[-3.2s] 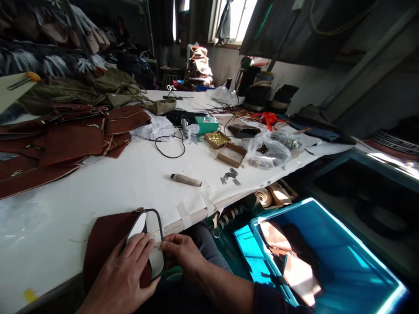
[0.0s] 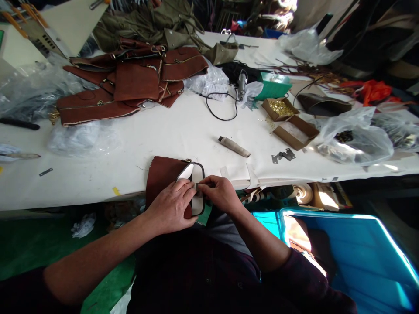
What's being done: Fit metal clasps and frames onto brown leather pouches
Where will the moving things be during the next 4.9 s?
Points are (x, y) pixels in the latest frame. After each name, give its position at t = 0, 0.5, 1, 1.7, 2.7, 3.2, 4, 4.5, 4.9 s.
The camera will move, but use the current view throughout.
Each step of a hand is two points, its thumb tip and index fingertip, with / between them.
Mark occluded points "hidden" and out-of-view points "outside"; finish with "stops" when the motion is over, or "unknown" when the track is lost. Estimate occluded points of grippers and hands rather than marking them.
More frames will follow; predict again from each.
tool with tape-wrapped handle: (234, 147) (234, 147) (234, 147) (234, 147) (207, 161) (210, 166) (213, 176) (217, 178) (216, 199)
right hand: (199, 186)/(198, 187) (199, 187)/(199, 187) (201, 187)/(198, 188) (211, 176)/(210, 174) (203, 149)/(205, 168) unknown

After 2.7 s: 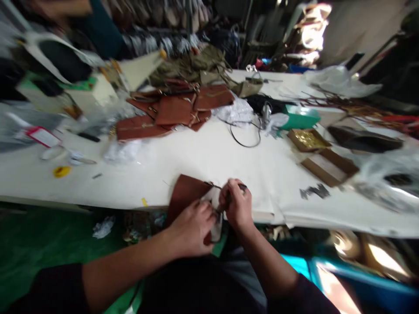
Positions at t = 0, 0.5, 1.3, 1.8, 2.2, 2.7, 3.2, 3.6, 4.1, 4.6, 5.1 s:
brown leather pouch: (191, 199) (193, 200) (195, 203) (193, 202) (193, 200) (251, 268) (253, 250) (243, 238) (247, 241) (240, 238) (233, 234)
small metal clasp plate: (215, 214) (217, 217) (222, 222) (220, 222) (220, 216) (245, 229) hidden hidden hidden hidden hidden
tool with tape-wrapped handle: (236, 191) (238, 197) (242, 208) (245, 212) (240, 232) (273, 224) (252, 208) (236, 195) (217, 180) (253, 204) (244, 196)

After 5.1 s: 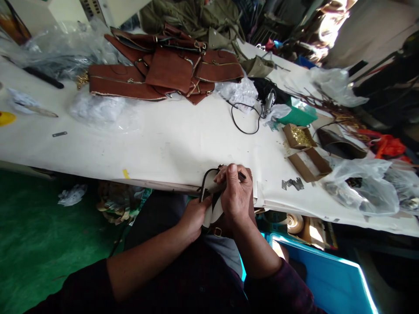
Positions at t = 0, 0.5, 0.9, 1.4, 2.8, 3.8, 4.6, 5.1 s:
brown leather pouch: (218, 212) (225, 209) (224, 209) (221, 208) (191, 173) (214, 187) (213, 188) (208, 186)
small metal clasp plate: hidden (205, 195) (206, 195) (207, 198) hidden hidden (210, 157) (208, 155)
tool with tape-wrapped handle: (239, 177) (235, 179) (239, 182) (236, 190) (259, 177) stops
strip of beige tape: hidden hidden hidden hidden (262, 221) (269, 232) (263, 195) (249, 193)
left hand: (217, 195)/(216, 200) (223, 199)/(218, 199) (225, 203)/(218, 202) (223, 203)/(217, 206) (199, 149)/(198, 139) (206, 171)/(218, 155) (205, 174)/(214, 173) (212, 161)/(209, 166)
right hand: (232, 163)/(225, 179) (224, 168)/(221, 182) (230, 169)/(224, 185) (222, 179)/(218, 191) (276, 216)/(268, 215) (276, 217)/(269, 218) (231, 152)/(230, 158) (212, 156)/(212, 159)

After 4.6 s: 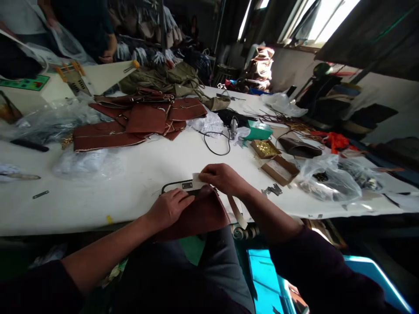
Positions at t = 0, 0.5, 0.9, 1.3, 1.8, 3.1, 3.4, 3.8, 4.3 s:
brown leather pouch: (195, 214) (190, 212) (189, 215) (189, 216) (189, 220) (189, 222) (190, 221) (193, 232) (218, 247)
strip of beige tape: (236, 209) (230, 210) (228, 208) (229, 209) (229, 213) (228, 213) (263, 224) (261, 252) (259, 237)
left hand: (185, 201)/(194, 198) (188, 188)/(187, 193) (183, 180)/(186, 178) (184, 182)/(186, 187) (188, 192)/(188, 188) (191, 195)/(191, 192) (198, 197)/(198, 198) (202, 208)/(197, 209) (223, 220)/(216, 220)
right hand: (201, 178)/(202, 183) (191, 182)/(192, 185) (191, 182)/(191, 186) (190, 185)/(190, 189) (190, 188)/(191, 190) (192, 195)/(192, 195) (245, 184)/(245, 191) (264, 226)/(261, 236) (270, 226)/(268, 227)

